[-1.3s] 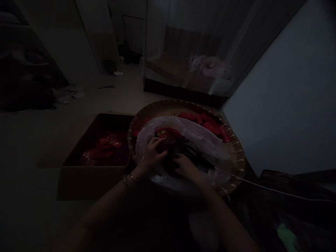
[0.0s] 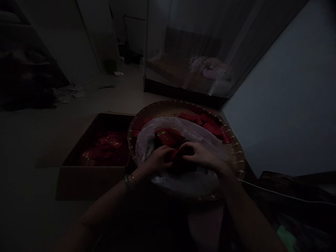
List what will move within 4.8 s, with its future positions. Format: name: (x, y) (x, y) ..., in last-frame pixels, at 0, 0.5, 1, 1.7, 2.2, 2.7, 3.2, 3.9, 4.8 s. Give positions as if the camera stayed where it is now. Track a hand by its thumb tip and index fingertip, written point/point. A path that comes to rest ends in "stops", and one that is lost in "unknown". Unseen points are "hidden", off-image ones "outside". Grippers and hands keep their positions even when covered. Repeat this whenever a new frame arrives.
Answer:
left hand: (173, 162)/(176, 152) (172, 162)/(175, 151) (172, 161)/(174, 150) (171, 161)/(173, 149) (173, 162)/(173, 151) (173, 164)/(174, 152) (171, 162)/(173, 156) (173, 169)/(175, 162) (174, 165)/(176, 161)
right hand: (184, 156)/(178, 151) (183, 154)/(177, 151) (182, 147)/(178, 146) (176, 153)/(172, 150) (178, 156)/(175, 152) (182, 159)/(177, 159) (191, 158)/(189, 152) (183, 156)/(183, 157) (179, 154)/(178, 153)

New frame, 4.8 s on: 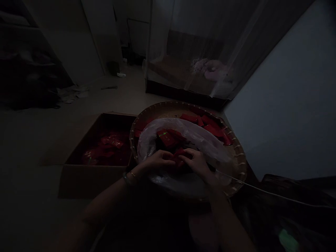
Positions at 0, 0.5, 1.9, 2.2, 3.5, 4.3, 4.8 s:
left hand: (176, 166)/(177, 162) (175, 163)/(175, 160) (175, 163)/(175, 160) (175, 162)/(176, 159) (178, 170)/(179, 169) (177, 172)/(178, 172) (177, 164)/(176, 164)
right hand: (180, 155)/(179, 154) (182, 150)/(184, 153) (194, 149)/(192, 147) unknown

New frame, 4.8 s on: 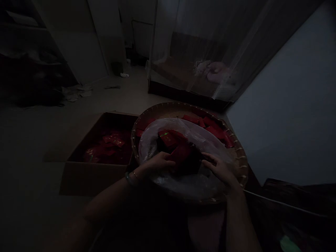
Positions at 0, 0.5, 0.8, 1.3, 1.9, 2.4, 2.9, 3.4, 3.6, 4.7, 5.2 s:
red foil tea pouch: hidden hidden hidden hidden (172, 139) (172, 143) (178, 149) (176, 151) (177, 152) (176, 154) (167, 147)
black corded heat-sealing tongs: (201, 157) (201, 159) (201, 160) (202, 163) stops
left hand: (177, 165)/(176, 165) (177, 171)/(178, 171) (177, 167)/(177, 167) (170, 148)/(171, 145) (171, 151)/(174, 148) (160, 141)/(159, 134) (175, 155)/(173, 153) (175, 156)/(174, 155) (173, 156)/(172, 152) (173, 161)/(179, 149) (169, 152)/(170, 141)
right hand: (201, 161)/(199, 154) (192, 150)/(189, 150) (191, 146)/(188, 151) (169, 145)/(171, 140) (167, 147)/(169, 147) (182, 144)/(178, 141) (188, 150)/(190, 139) (185, 151)/(183, 147) (186, 152)/(182, 153) (181, 154)/(173, 153) (187, 169)/(182, 168)

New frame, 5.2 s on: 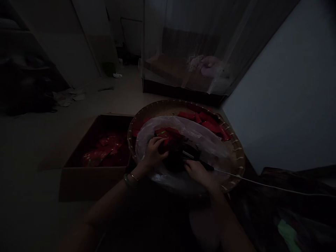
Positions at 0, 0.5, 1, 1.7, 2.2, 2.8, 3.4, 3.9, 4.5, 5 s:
red foil tea pouch: (164, 146) (162, 143) (162, 143) (161, 144) (163, 145) (166, 149) (171, 151) stops
left hand: (167, 150)/(167, 139) (164, 147)/(163, 137) (165, 147)/(163, 137) (165, 148)/(164, 138) (166, 149)/(165, 139) (171, 156)/(172, 144) stops
right hand: (185, 166)/(181, 165) (167, 160)/(161, 154) (169, 168)/(162, 158) (178, 175)/(167, 162) (178, 167)/(174, 164) (186, 160)/(186, 150) (185, 156)/(179, 150) (179, 155)/(173, 144) (180, 148)/(178, 146) (178, 152)/(176, 151)

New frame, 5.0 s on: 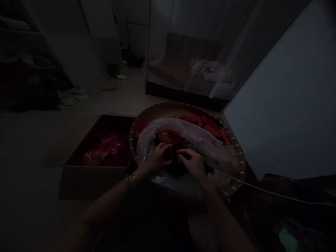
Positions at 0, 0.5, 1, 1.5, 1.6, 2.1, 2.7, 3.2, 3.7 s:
red foil tea pouch: (171, 152) (173, 151) (176, 158) (175, 151) (175, 151) (179, 154) (182, 162) stops
black corded heat-sealing tongs: (203, 163) (203, 163) (196, 158) (193, 156) (193, 157) (201, 155) (199, 160) (198, 158) (198, 156)
left hand: (172, 159)/(173, 146) (173, 160)/(174, 145) (174, 167)/(173, 162) (173, 164)/(172, 162) (173, 163)/(173, 161) (174, 167)/(175, 166) (178, 172)/(179, 169) stops
right hand: (178, 154)/(176, 152) (174, 153)/(175, 148) (179, 148)/(179, 152) (192, 155)/(191, 150) (192, 162)/(192, 153) (203, 157)/(200, 151) (197, 161)/(195, 155) (196, 158)/(195, 153) (198, 159)/(197, 153)

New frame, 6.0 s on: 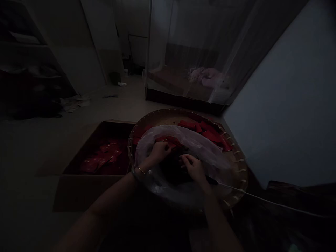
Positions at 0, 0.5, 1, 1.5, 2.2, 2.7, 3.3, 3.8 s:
red foil tea pouch: (169, 146) (172, 155) (177, 158) (177, 157) (171, 159) (163, 154) stops
left hand: (170, 149)/(169, 151) (172, 158)/(173, 159) (179, 165)/(177, 169) (172, 163)/(178, 153) (172, 165)/(174, 155) (168, 159)/(166, 147) (165, 154)/(162, 144) (167, 158)/(165, 146)
right hand: (183, 156)/(179, 158) (178, 159)/(175, 156) (181, 155)/(177, 155) (181, 157)/(174, 156) (190, 170)/(188, 176) (184, 179)/(176, 166) (171, 183)/(163, 174) (175, 184)/(168, 181)

